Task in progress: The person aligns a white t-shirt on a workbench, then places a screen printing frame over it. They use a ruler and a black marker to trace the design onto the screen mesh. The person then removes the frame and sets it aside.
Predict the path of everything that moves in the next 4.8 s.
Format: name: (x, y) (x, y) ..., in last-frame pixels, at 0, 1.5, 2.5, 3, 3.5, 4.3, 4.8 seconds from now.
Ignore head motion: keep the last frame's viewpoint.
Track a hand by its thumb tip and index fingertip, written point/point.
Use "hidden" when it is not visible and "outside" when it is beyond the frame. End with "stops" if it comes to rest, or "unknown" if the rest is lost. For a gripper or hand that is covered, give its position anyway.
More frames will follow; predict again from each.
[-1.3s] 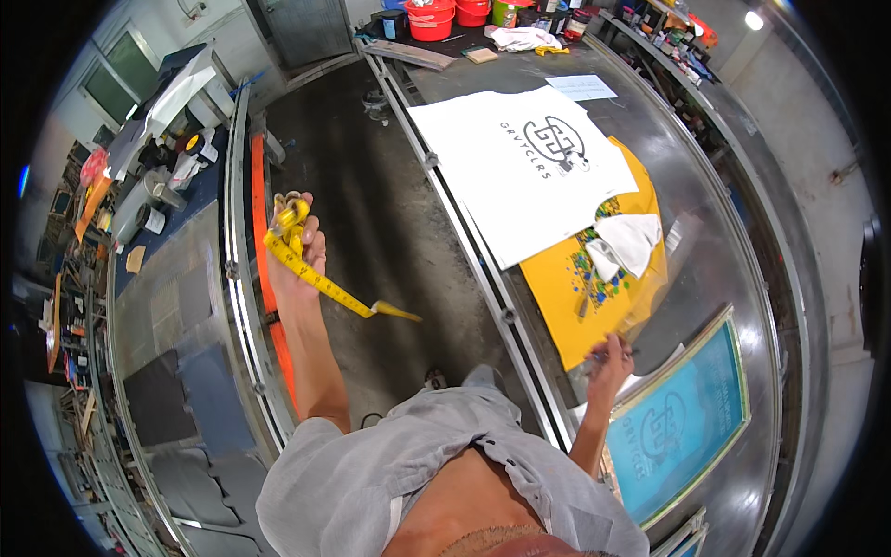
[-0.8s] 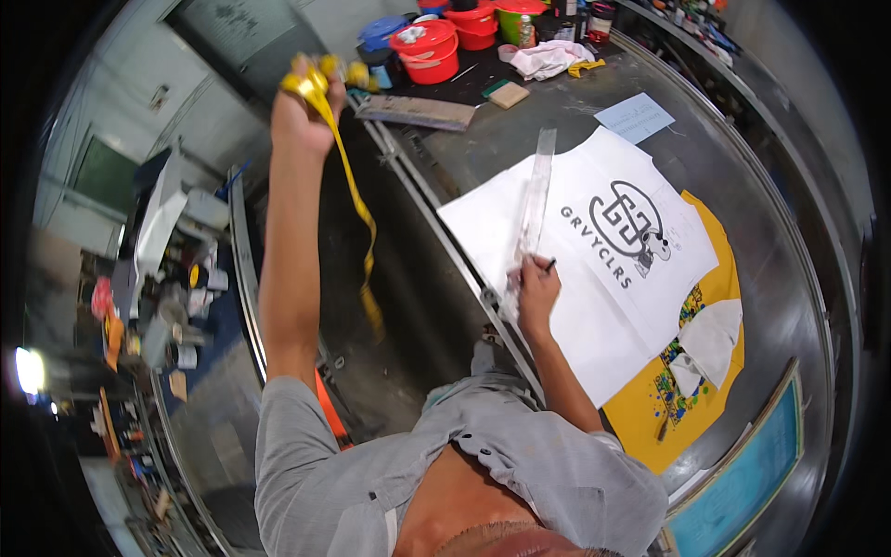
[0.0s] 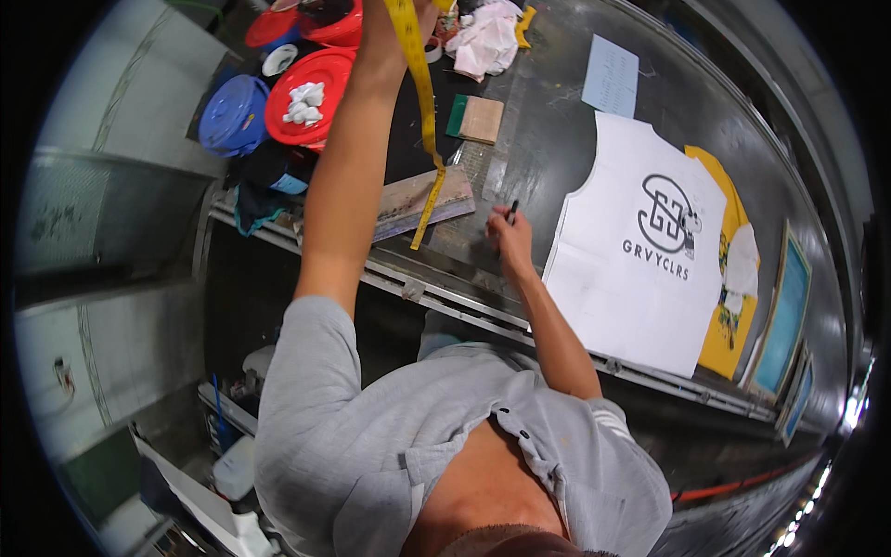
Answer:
yellow measuring tape: (422, 86) (435, 193) stops
black marker: (512, 213) (713, 379) hidden hidden hidden hidden hidden
large teal screen printing frame: (781, 315) (781, 315) (769, 309) (778, 317) (795, 335) (821, 333) (830, 339)
white shirt-shaped sheet with logo: (743, 328) (743, 328) (743, 328) (743, 328) (746, 356) (768, 346) (774, 357)
left hand: outside (520, 229)/(500, 219) (722, 363)/(720, 361) (719, 363)/(718, 359) (736, 361)/(732, 365) (751, 367)/(749, 364) (776, 381)/(774, 373)
right hand: (485, 214)/(486, 207) (717, 372)/(716, 368) (742, 385)/(744, 388) (756, 384)/(756, 384) (792, 388)/(790, 383) (835, 375)/(836, 364) (834, 371)/(837, 355)

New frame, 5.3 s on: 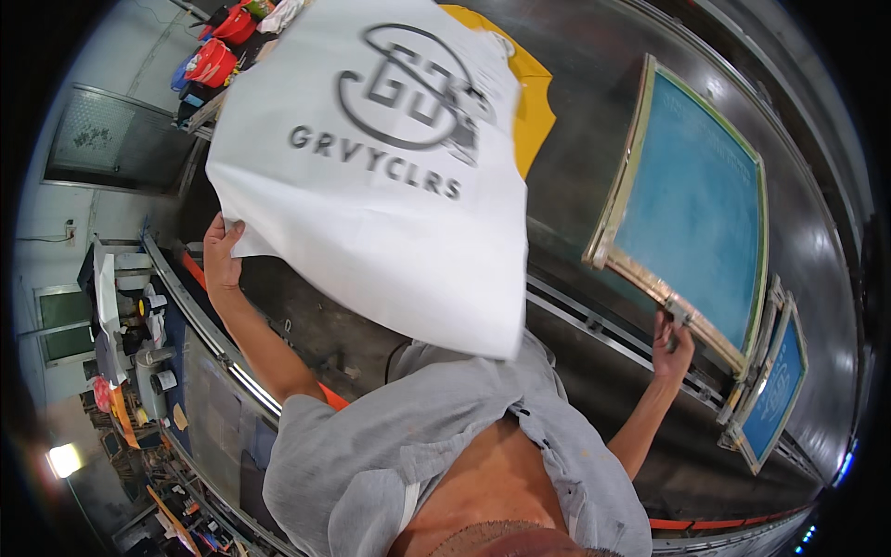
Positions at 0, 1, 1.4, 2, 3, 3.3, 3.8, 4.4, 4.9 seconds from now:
large teal screen printing frame: (692, 216) (663, 193) stops
white shirt-shaped sheet with logo: (352, 91) (352, 91) (352, 91) (352, 91) (313, 108) (320, 125) (288, 114) (310, 121) (251, 107)
white shirt-shaped sheet with logo: (383, 167) (359, 153) (343, 142) (390, 123) (380, 111) (362, 128) (335, 118) (371, 130) (394, 148)
left hand: (235, 224)/(233, 207) (253, 145)/(252, 145) (251, 122)/(250, 123) (276, 133)/(270, 134) (244, 129)/(254, 125) (229, 158)/(238, 154) (233, 120)/(247, 108) (233, 162)/(241, 156) (240, 124)/(259, 110)
right hand: (676, 325)/(676, 312) (583, 269)/(594, 270) (366, 164)/(390, 169) (435, 126)/(461, 128) (410, 156)/(420, 154) (401, 165)/(417, 168) (375, 154)/(386, 149) (426, 166)/(438, 167) (406, 159)/(415, 151)

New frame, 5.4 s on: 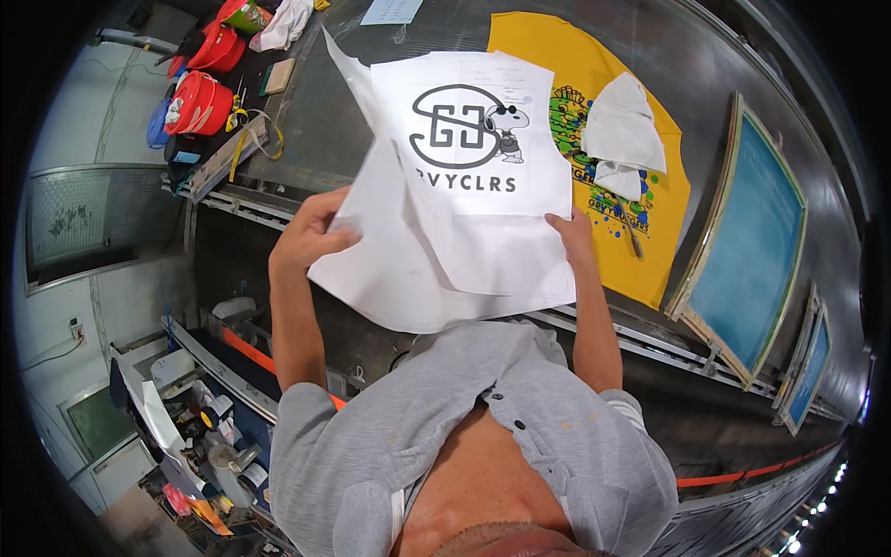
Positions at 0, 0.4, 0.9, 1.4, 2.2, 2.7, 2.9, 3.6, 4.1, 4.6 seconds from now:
white shirt-shaped sheet with logo: (401, 216) (367, 207) (363, 217) (343, 222) (320, 251) (318, 256) (399, 225) (413, 222) (445, 202) (407, 240)
white shirt-shaped sheet with logo: (476, 181) (535, 211) (512, 212) (487, 215) (450, 227) (443, 214) (429, 200) (433, 202) (450, 178) (333, 267)
left hand: (346, 241)/(364, 208) (295, 299)/(295, 293) (293, 293)/(298, 289) (305, 312)/(298, 300) (318, 321)/(313, 306) (316, 309)/(316, 301) (318, 310)/(316, 295) (291, 252)/(317, 235) (336, 232)/(336, 223) (301, 303)/(294, 296)
right hand: (545, 218)/(551, 206) (648, 244)/(651, 228) (620, 229)/(617, 214) (597, 227)/(591, 220) (563, 253)/(565, 232) (555, 232)/(556, 207) (547, 206)/(560, 184) (544, 185)/(544, 181) (576, 144)/(576, 139) (514, 258)/(492, 215)

